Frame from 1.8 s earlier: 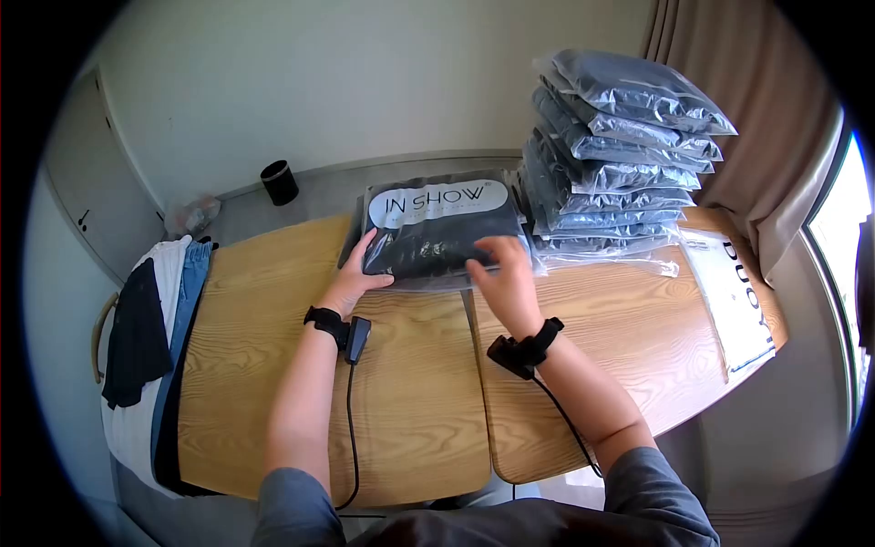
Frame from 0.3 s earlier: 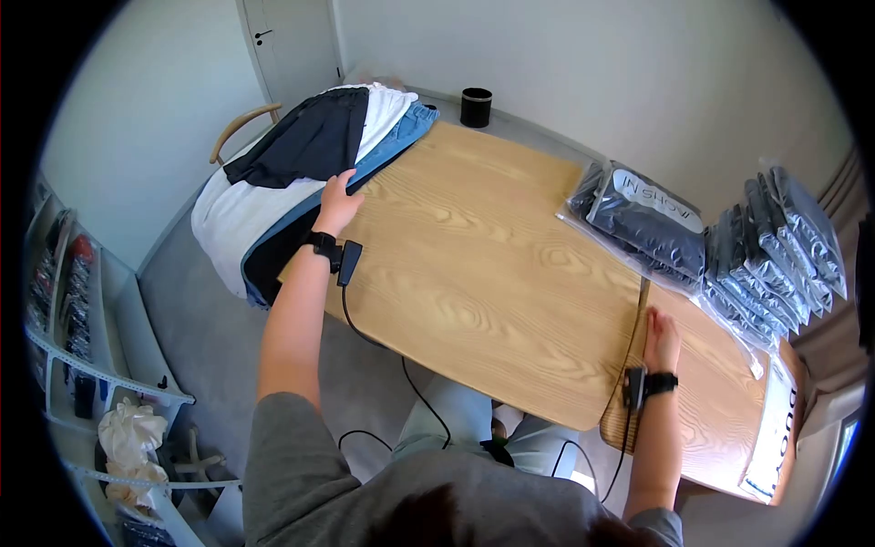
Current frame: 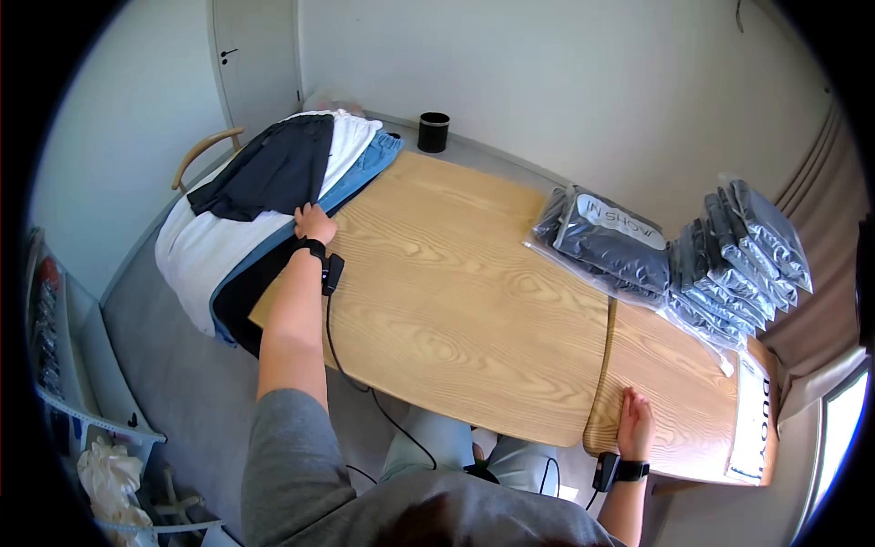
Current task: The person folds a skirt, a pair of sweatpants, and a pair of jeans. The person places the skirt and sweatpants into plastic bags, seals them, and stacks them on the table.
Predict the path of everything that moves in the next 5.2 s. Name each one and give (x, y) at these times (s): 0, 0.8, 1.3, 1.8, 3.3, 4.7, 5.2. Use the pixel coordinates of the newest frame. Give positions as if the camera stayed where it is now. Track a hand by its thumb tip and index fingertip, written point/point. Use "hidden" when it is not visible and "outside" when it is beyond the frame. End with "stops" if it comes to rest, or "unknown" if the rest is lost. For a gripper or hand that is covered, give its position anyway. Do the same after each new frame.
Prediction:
black pleated skirt: (271, 170) (349, 226) (529, 384) (501, 388) (565, 339) (532, 382) (526, 389)
left hand: (333, 219)/(322, 199) (525, 261)/(538, 246) (567, 444)/(575, 438) (573, 415)/(583, 375) (539, 194)/(577, 141) (356, 310)/(347, 314) (356, 310)/(349, 294)
right hand: (637, 399)/(638, 395) (638, 393)/(635, 388) (595, 420)/(606, 394) (548, 451)/(534, 425) (696, 293)/(691, 294) (674, 415)/(673, 410) (668, 428)/(678, 421)

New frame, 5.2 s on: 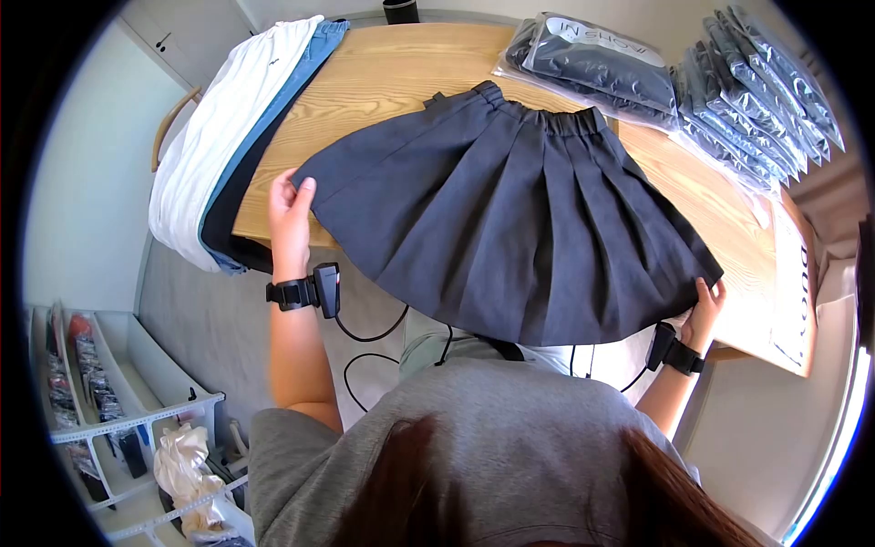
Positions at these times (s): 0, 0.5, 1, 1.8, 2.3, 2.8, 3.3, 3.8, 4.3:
black pleated skirt: (513, 219) (493, 214) (493, 215) (533, 215) (530, 217) (521, 217) (508, 215) (518, 212) (533, 213)
left hand: (309, 177)/(302, 166) (327, 204)/(310, 168) (313, 190)/(309, 202) (310, 182)/(322, 182) (324, 187)/(328, 182) (343, 162)/(342, 138) (311, 172)/(299, 176) (313, 165)/(322, 161) (333, 127)/(333, 109)
right hand: (702, 275)/(713, 269) (634, 231)/(643, 204) (693, 257)/(703, 245) (707, 269)/(700, 261) (703, 269)/(692, 262) stops

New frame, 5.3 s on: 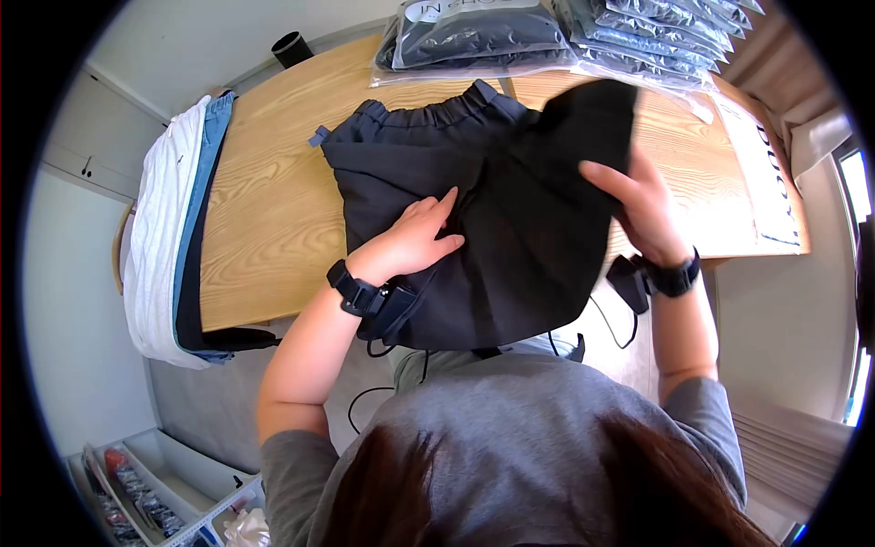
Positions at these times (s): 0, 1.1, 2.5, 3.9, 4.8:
black pleated skirt: (458, 212) (447, 216) (437, 214) (420, 140) (427, 196)
left hand: (460, 240)/(451, 187) (343, 260)/(392, 225) (370, 283)/(389, 246) (297, 187)/(282, 160) (419, 289)/(412, 233)
right hand: (588, 161)/(579, 124) (538, 225)/(497, 199) (535, 252)/(515, 229) (530, 111)/(510, 81) (572, 243)/(568, 216)

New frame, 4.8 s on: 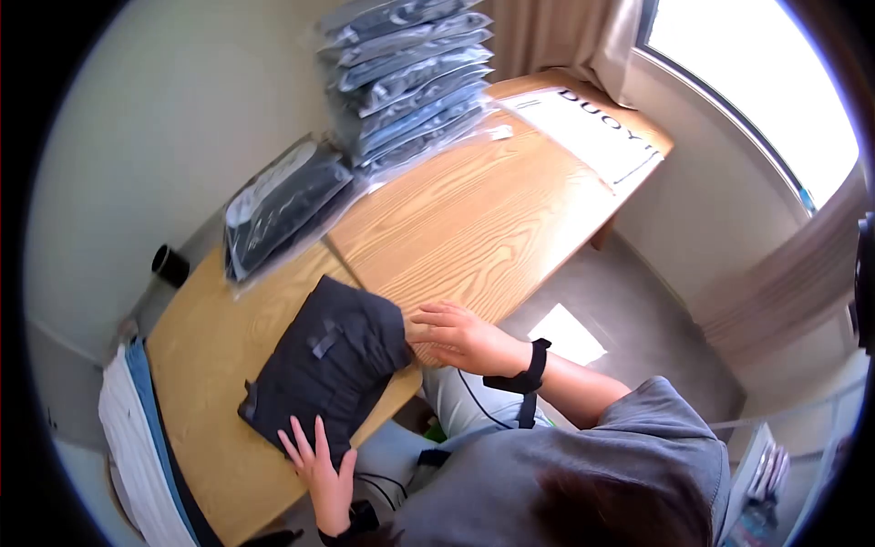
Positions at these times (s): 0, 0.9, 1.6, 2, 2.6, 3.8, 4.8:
black pleated skirt: (325, 366) (314, 328) (314, 328) (314, 328) (314, 328) (355, 299) (420, 253)
clear DUOYI plastic zip bag: (581, 130) (591, 129) (611, 137) (484, 245) (390, 303) (238, 424) (246, 415)
left hand: (352, 451)/(319, 416) (359, 392)/(328, 360) (366, 388)/(332, 356) (355, 379)/(329, 342) (337, 322)/(335, 279) (252, 508)/(235, 495) (313, 483)/(288, 468)
right hand: (432, 352)/(413, 336) (606, 180)/(610, 168) (623, 161)/(619, 159) (460, 340)/(446, 329) (444, 421)/(427, 412) (322, 304)/(314, 312) (433, 272)/(422, 268)

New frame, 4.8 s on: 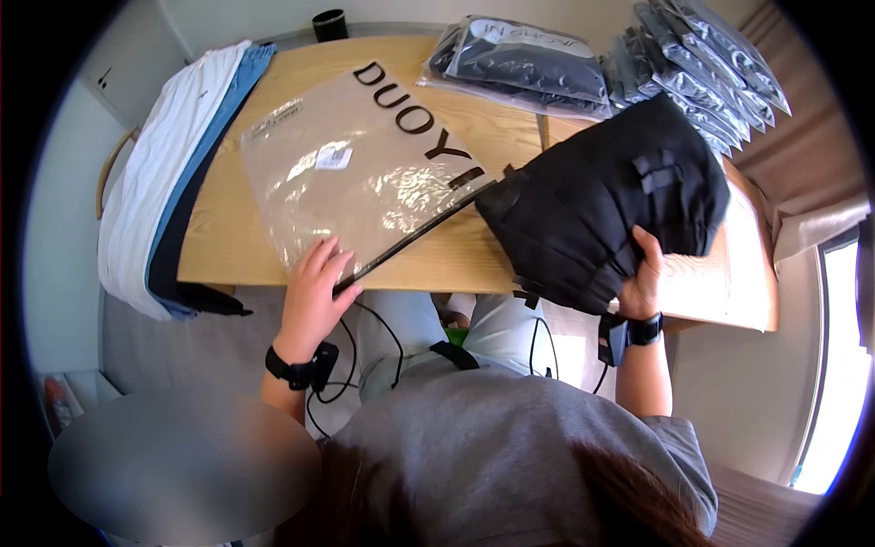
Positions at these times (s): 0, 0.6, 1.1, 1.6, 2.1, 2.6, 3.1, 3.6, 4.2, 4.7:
black pleated skirt: (604, 202) (596, 244) (587, 246) (573, 247) (552, 260) (551, 261) (548, 260) (479, 250) (418, 270) (393, 245)
clear DUOYI plastic zip bag: (358, 171) (354, 187) (356, 180) (357, 184) (364, 180) (364, 179) (370, 175) (348, 165) (350, 151) (321, 174)
left hand: (353, 283)/(347, 250) (347, 291)/(345, 272) (337, 278)/(334, 275) (370, 277)/(357, 275) (380, 266)/(370, 263) (383, 264)/(373, 265) (351, 266)/(369, 246) (327, 251)/(356, 193) (325, 243)/(351, 189) (315, 281)/(350, 252)
right hand: (634, 227)/(625, 216) (632, 269)/(613, 254) (622, 274)/(609, 256) (606, 268)/(589, 255) (590, 265)/(575, 259) (590, 265)/(577, 258) (589, 267)/(579, 258) (514, 298)/(500, 256) (437, 268)/(412, 256) (410, 212)/(395, 225)

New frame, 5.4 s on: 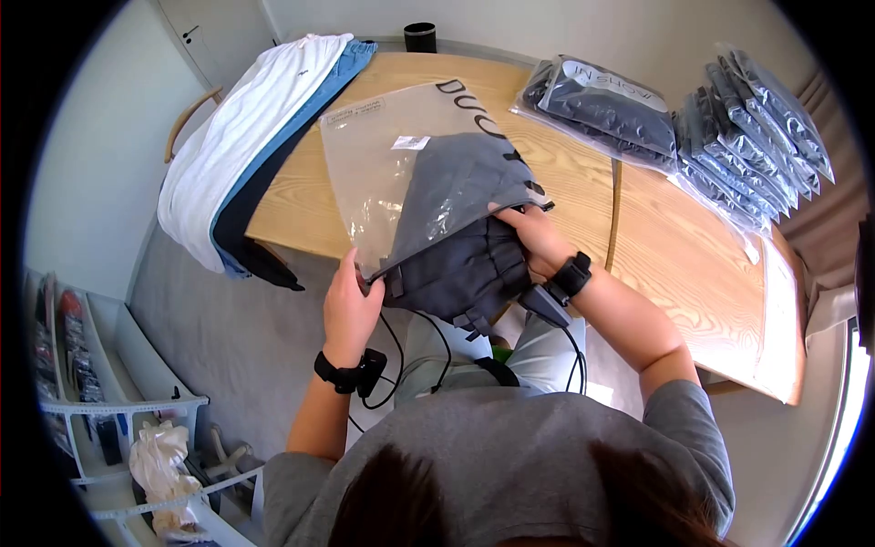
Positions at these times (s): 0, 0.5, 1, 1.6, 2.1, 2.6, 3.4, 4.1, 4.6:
black pleated skirt: (462, 230) (462, 239) (460, 236) (455, 193) (439, 177) (371, 166) (351, 165) stops
clear DUOYI plastic zip bag: (424, 171) (425, 176) (424, 176) (435, 177) (442, 180) (414, 198) (388, 200) (399, 214) (394, 217)
left hand: (375, 278)/(356, 243) (374, 281)/(361, 249) (376, 280)/(368, 248) (410, 281)/(391, 236) (439, 296)/(433, 240) (426, 337)/(443, 290) (402, 333)/(408, 280) (355, 284)/(348, 282) (356, 288)/(359, 309)
right hand: (493, 203)/(489, 202) (480, 220)/(466, 233) (480, 223)/(469, 230) (485, 188)/(475, 183) (455, 171)/(465, 178) (401, 198)/(379, 180) (364, 203)/(339, 172) (382, 195)/(359, 157) (331, 218)/(320, 195)

